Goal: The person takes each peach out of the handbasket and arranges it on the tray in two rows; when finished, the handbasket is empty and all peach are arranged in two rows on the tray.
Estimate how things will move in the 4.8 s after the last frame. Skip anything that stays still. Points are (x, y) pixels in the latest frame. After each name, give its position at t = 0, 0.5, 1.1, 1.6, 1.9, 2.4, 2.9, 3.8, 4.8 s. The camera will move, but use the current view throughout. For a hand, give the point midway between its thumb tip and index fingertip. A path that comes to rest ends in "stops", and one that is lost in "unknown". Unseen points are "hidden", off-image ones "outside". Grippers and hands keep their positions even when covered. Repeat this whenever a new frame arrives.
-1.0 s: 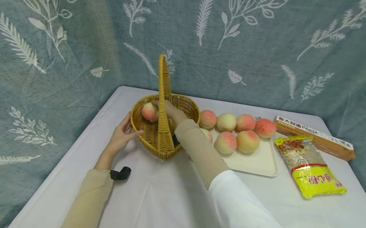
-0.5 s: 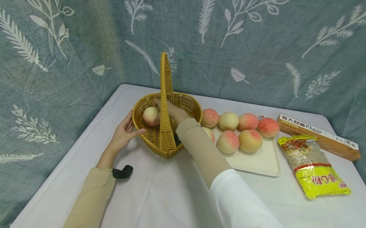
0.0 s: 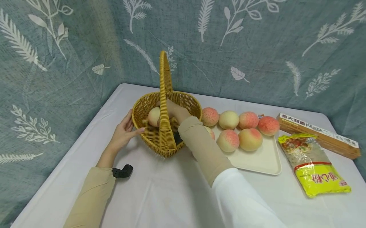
pale yellow and pink peach: (156, 117) (167, 105) (184, 98) (213, 99) (234, 104) (271, 119) (280, 134) (274, 143) (272, 141)
right hand: (149, 116) (161, 106) (178, 97) (206, 98) (226, 103) (261, 116) (272, 130) (265, 139) (265, 137)

